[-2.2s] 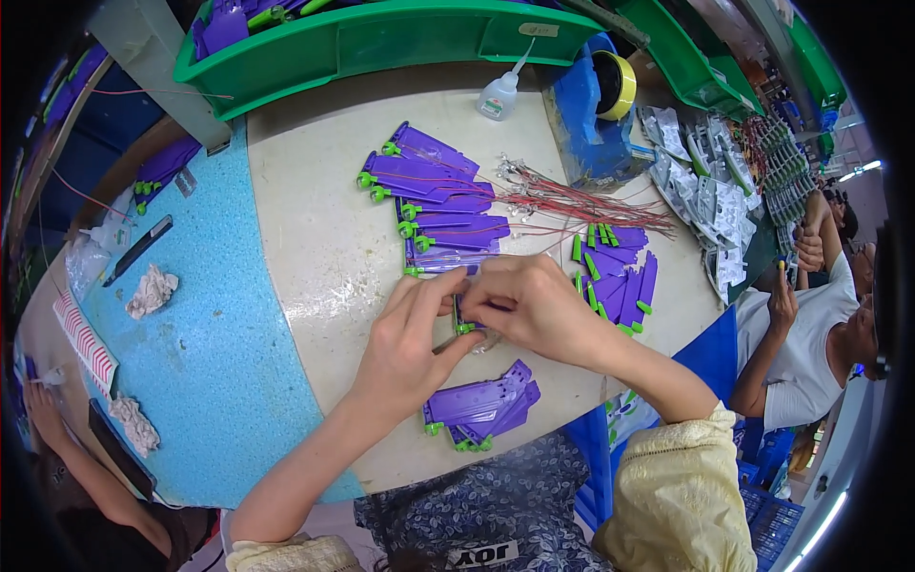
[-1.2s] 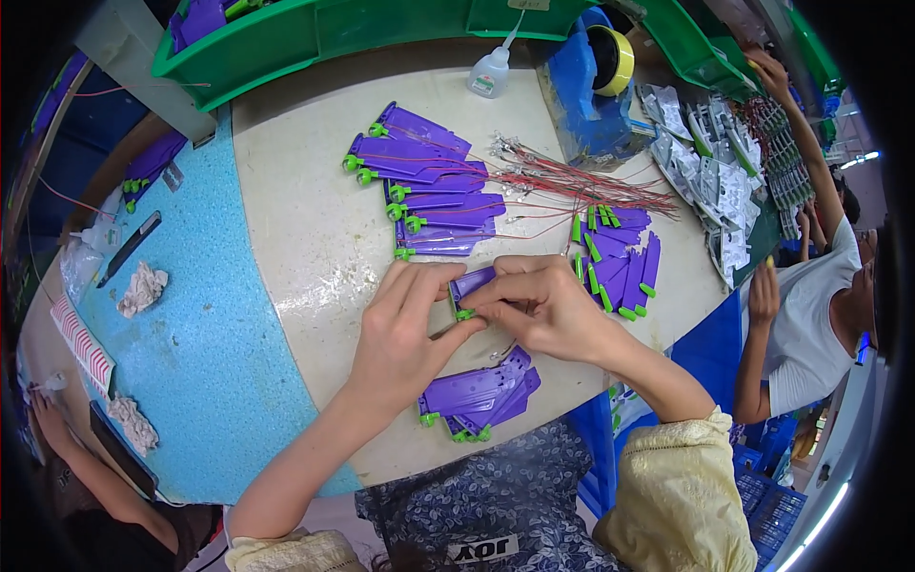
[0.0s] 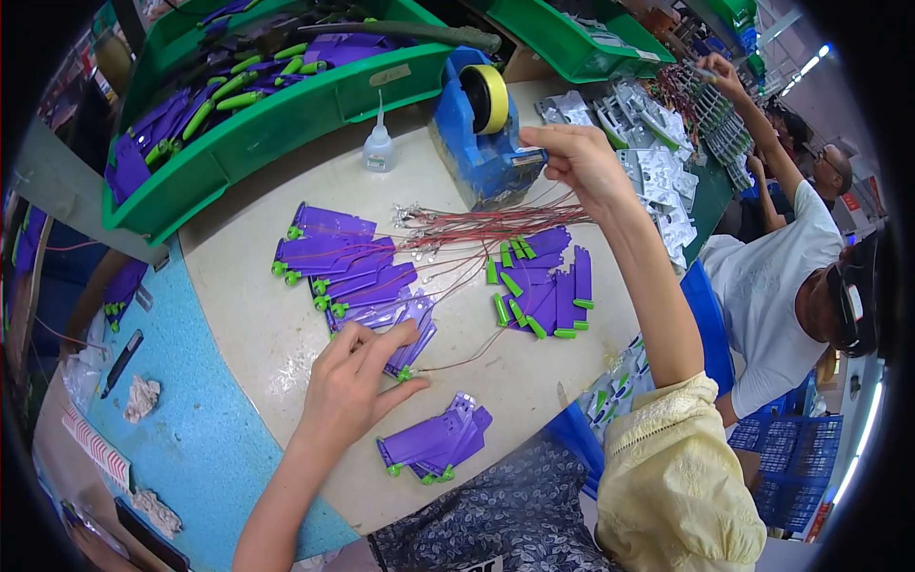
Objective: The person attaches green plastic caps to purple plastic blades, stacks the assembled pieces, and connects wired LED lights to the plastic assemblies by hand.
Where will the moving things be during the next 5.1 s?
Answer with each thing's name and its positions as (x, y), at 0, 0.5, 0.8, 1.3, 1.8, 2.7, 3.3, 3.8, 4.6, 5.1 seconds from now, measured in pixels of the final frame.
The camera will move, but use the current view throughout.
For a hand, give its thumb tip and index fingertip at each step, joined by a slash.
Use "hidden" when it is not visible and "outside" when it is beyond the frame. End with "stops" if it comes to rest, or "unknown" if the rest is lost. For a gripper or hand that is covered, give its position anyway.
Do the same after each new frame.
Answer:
purple blade with green cap: (409, 336) (404, 336) (401, 337) (407, 340) (390, 353) (376, 314) stops
purple blade with green cap: (425, 436) (425, 436) (425, 436) (425, 436) (425, 436) (433, 404) (412, 357) (413, 336) stops
thin red LED wire: (466, 359) (428, 367) (438, 363) (452, 356) (451, 275) (439, 276) (439, 276) hidden hidden hidden
left hand: (419, 385)/(412, 328) (422, 379)/(403, 304) (417, 383)/(399, 355) (419, 375)/(410, 331) (421, 378)/(383, 328) (417, 429)/(421, 406) (417, 383)/(395, 337) (420, 382)/(396, 355) (414, 386)/(392, 378) (425, 376)/(403, 314)
right hand: (519, 138)/(520, 153) (444, 359)/(424, 351) (428, 361)/(406, 348) (426, 303)/(431, 292) (421, 349)/(425, 355) (419, 361)/(422, 353) (415, 358)/(414, 352) (432, 343)/(425, 339) (518, 140)/(518, 157) (436, 365)/(415, 356)

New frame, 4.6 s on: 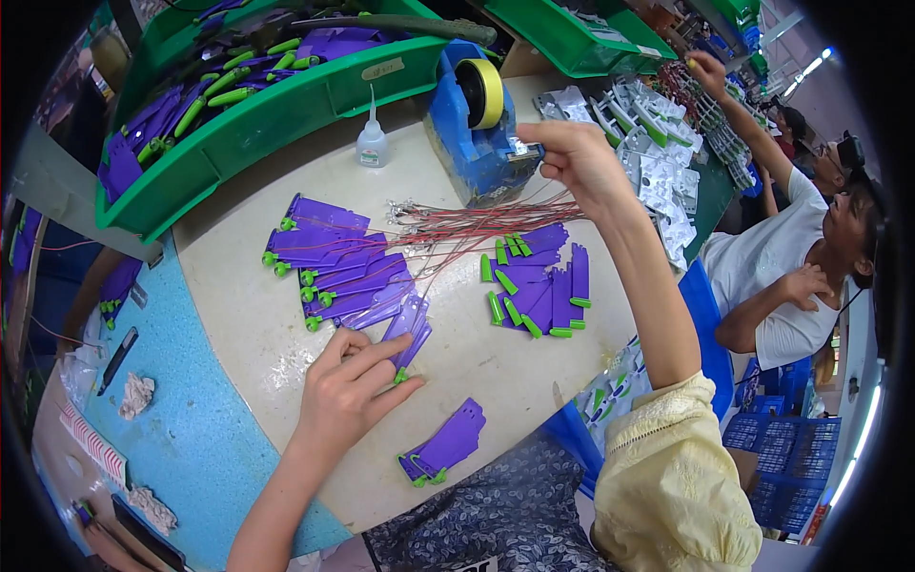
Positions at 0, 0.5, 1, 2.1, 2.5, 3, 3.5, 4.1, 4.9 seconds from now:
purple blade with green cap: (407, 335) (404, 338) (372, 323) (372, 323) (372, 323) (372, 323) (372, 323) (372, 323) hidden
purple blade with green cap: (445, 439) (445, 439) (445, 439) (414, 358) (406, 345) (411, 341) (406, 345) (383, 343) (359, 335)
purple blade with green cap: hidden hidden hidden (437, 441) (437, 441) (437, 441) (437, 441) (437, 441) (399, 366)
thin red LED wire: hidden hidden (429, 210) (535, 356) (431, 314) (450, 295) (452, 293) (431, 288) hidden
thin red LED wire: hidden hidden hidden hidden hidden hidden hidden (438, 213) (390, 369)
left hand: (408, 385)/(386, 377) (420, 375)/(397, 312) (410, 404)/(407, 372) (419, 391)/(388, 347) (419, 392)/(390, 387) (415, 394)/(383, 393) (421, 388)/(401, 313) (395, 392)/(395, 354) (407, 395)/(382, 345)
right hand: (516, 135)/(516, 153) (430, 364)/(409, 355) (424, 206)/(423, 192) (427, 384)/(414, 381) (432, 337)/(436, 334) (528, 128)/(527, 149) (433, 380)/(405, 366) (434, 231)/(431, 210) (401, 367)/(401, 362)

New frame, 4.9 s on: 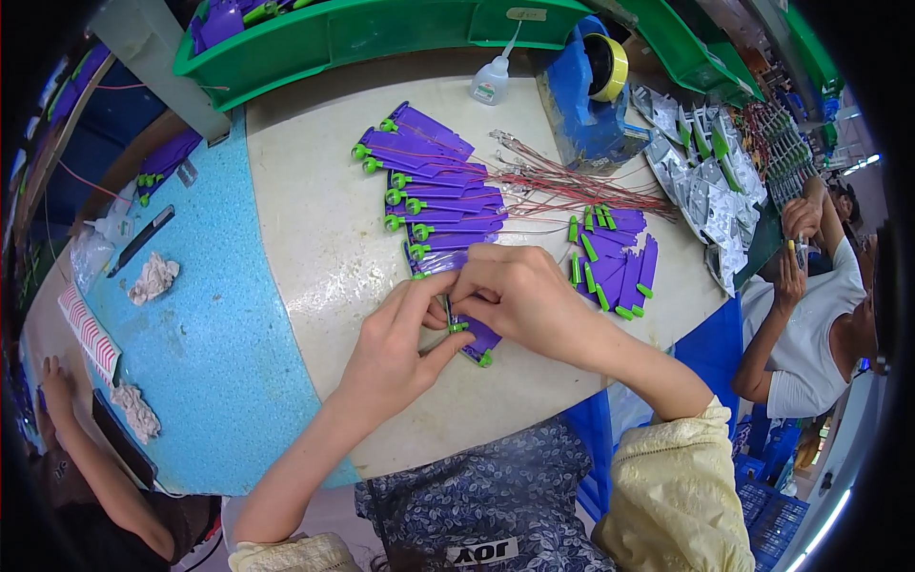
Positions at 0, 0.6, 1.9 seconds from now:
thin red LED wire: (455, 306) (460, 325) (531, 254)
left hand: (462, 339)/(456, 277) (468, 337)/(458, 288) (472, 359)/(446, 346)
right hand: (467, 307)/(469, 301) (485, 329)/(468, 325) (620, 132)/(626, 136)

